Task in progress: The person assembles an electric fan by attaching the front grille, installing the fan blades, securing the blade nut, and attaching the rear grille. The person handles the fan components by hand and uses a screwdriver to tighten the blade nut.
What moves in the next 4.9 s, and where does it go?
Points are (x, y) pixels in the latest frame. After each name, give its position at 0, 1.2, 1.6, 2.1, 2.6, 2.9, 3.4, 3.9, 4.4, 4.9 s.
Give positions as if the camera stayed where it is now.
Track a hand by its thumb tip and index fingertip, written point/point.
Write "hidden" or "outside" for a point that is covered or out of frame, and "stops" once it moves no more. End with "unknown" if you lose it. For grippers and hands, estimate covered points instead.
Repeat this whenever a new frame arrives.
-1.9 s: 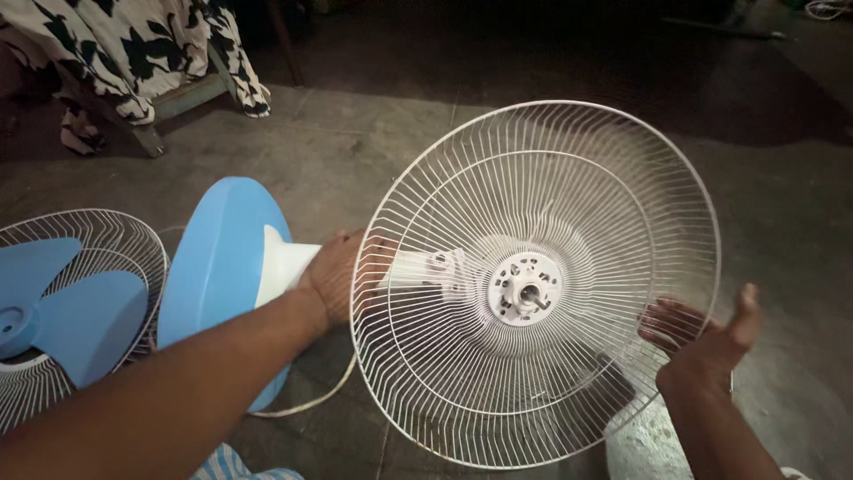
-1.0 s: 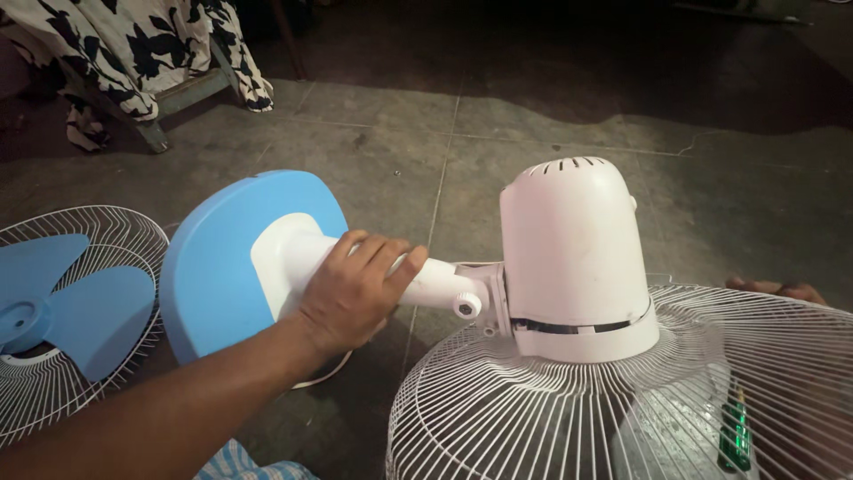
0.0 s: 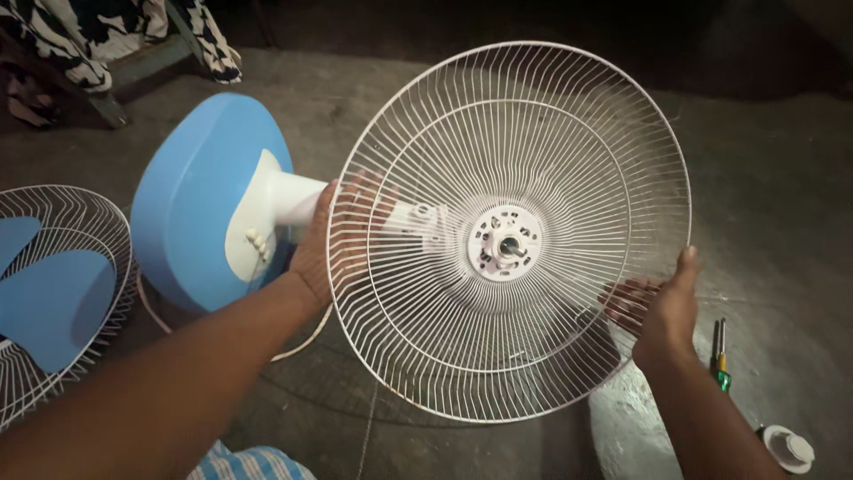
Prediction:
blue and white table fan body with wire grille: (426, 227) (420, 220) (423, 220) (424, 213) (429, 209) (435, 205) stops
blue three-blade fan propeller: (33, 300) (33, 300) (33, 300) (33, 300) (33, 300) (33, 300) (33, 300) (33, 300) (33, 300) outside
left hand: (381, 242)/(391, 193) (401, 271)/(420, 230) (392, 251)/(410, 209) (299, 269)/(299, 252) (335, 267)/(305, 251) (132, 230)/(113, 242) (103, 312)/(6, 349) (120, 325)/(44, 343) (123, 314)/(57, 338) (96, 315)/(37, 348)
right hand: (697, 253)/(631, 280) (679, 264)/(624, 286) (685, 276)/(626, 295) (683, 276)/(616, 295) (621, 309)/(610, 312) (618, 315)/(610, 319) (599, 334)/(619, 342) (578, 328)/(648, 309) (90, 423)/(83, 367) outside/(18, 244)

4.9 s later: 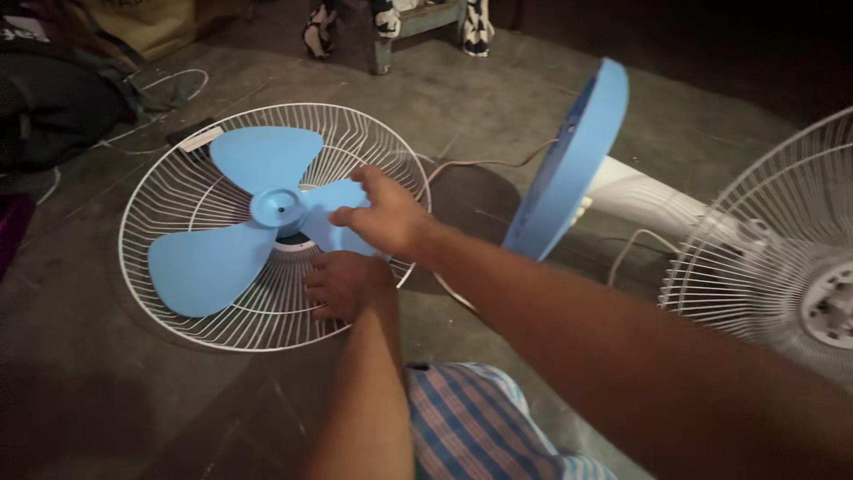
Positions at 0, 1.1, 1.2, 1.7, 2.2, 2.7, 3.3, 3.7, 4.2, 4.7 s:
blue three-blade fan propeller: (279, 209) (264, 175) (267, 157) (367, 140) (755, 284) outside outside outside outside outside
left hand: (367, 255)/(320, 267) (380, 217)/(368, 223) (376, 210)/(370, 210) (272, 280)/(309, 227) (483, 296)/(681, 256) outside/(806, 400) outside outside outside outside
right hand: (333, 218)/(354, 175) (419, 184)/(419, 177) (443, 175)/(443, 163) (635, 221)/(612, 193) outside outside outside outside outside outside

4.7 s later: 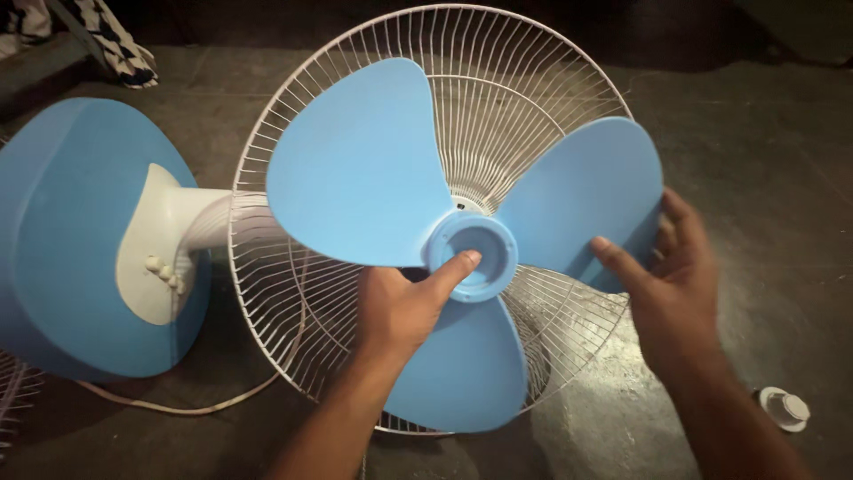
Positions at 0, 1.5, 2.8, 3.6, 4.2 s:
left hand: (473, 258)/(453, 234) (470, 252)/(464, 233) (471, 250)/(460, 227) (470, 251)/(450, 240) (477, 282)/(456, 248)
right hand: (600, 248)/(648, 189) (606, 235)/(663, 172) (597, 236)/(648, 177) (563, 270)/(656, 187) (480, 296)/(491, 225)

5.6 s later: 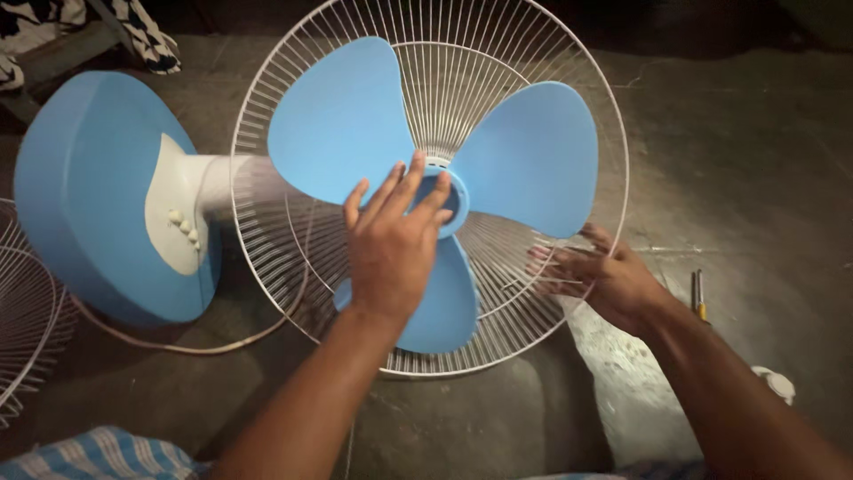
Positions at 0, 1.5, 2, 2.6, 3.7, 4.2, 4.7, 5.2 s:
blue and white table fan body with wire grille: (360, 193) (367, 198) (370, 199) (377, 203) (369, 204) stops
blue three-blade fan propeller: (433, 201) (443, 222) (443, 225) (452, 226) (449, 218) stops
left hand: (447, 219)/(445, 183) (330, 334)/(328, 306) (339, 342)/(350, 308) (347, 332)/(351, 320) (471, 338)/(358, 299) (672, 302)/(516, 251) (778, 311)/(632, 264) (849, 356)/(768, 351)
right hand: (564, 261)/(559, 230) (433, 252)/(406, 220) (431, 272)/(412, 230) (415, 265)/(422, 230) (629, 301)/(658, 254) (755, 303)/(770, 269) (839, 333)/outside (797, 377)/(808, 397)

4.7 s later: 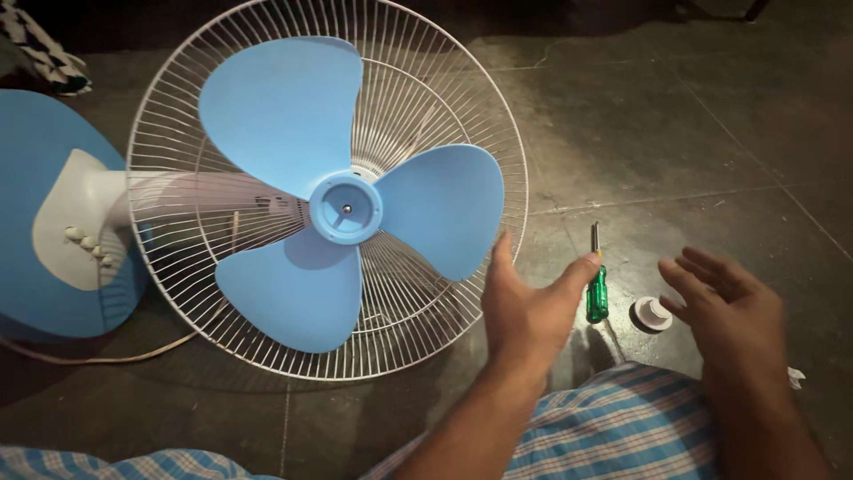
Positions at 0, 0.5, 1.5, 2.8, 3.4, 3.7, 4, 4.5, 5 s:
white plastic blade nut: (653, 313) hidden hidden (585, 258) (514, 237) (444, 254) (379, 262) (306, 226) (329, 185)
left hand: (597, 256)/(501, 234) (687, 290)/(638, 296) (662, 291)/(630, 315) (576, 271)/(572, 260) (497, 250)/(498, 240) (429, 276)/(432, 251) (339, 286)/(360, 262) (243, 247)/(276, 225) (283, 198)/(305, 184)
right hand: (666, 270)/(686, 254) (666, 316)/(679, 332) (658, 315)/(662, 324) (607, 271)/(611, 260) (533, 254)/(535, 238) (464, 272)/(467, 253) (397, 284)/(399, 262) (318, 240)/(324, 226) (320, 206)/(323, 165)

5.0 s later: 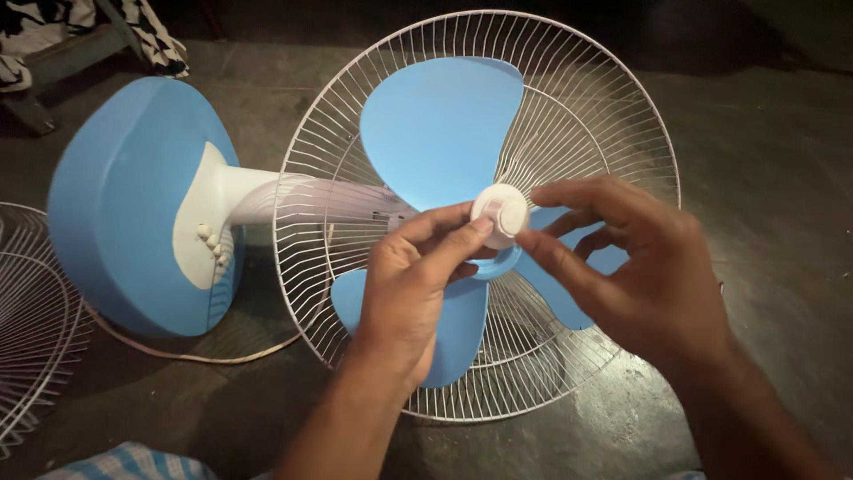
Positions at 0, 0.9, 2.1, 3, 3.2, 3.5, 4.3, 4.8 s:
blue three-blade fan propeller: (485, 241) (481, 234) (486, 232) (479, 223) (479, 223) (479, 223) (479, 223) (475, 234)
white plastic blade nut: (500, 215) (500, 223) (490, 229) (487, 227) (486, 228) (484, 230) (477, 227) (475, 230)
left hand: (479, 230)/(491, 214) (477, 261)/(475, 233) (470, 247)/(470, 237) (479, 240)/(475, 221) (481, 248)/(481, 218) (481, 244)/(476, 214) (495, 250)/(479, 233) (493, 256)/(480, 250)
right hand: (528, 246)/(534, 201) (500, 246)/(508, 206) (492, 255)/(495, 217) (485, 260)/(483, 222) (479, 267)/(477, 227) (481, 269)/(480, 224) (501, 269)/(485, 229) (567, 228)/(556, 207)

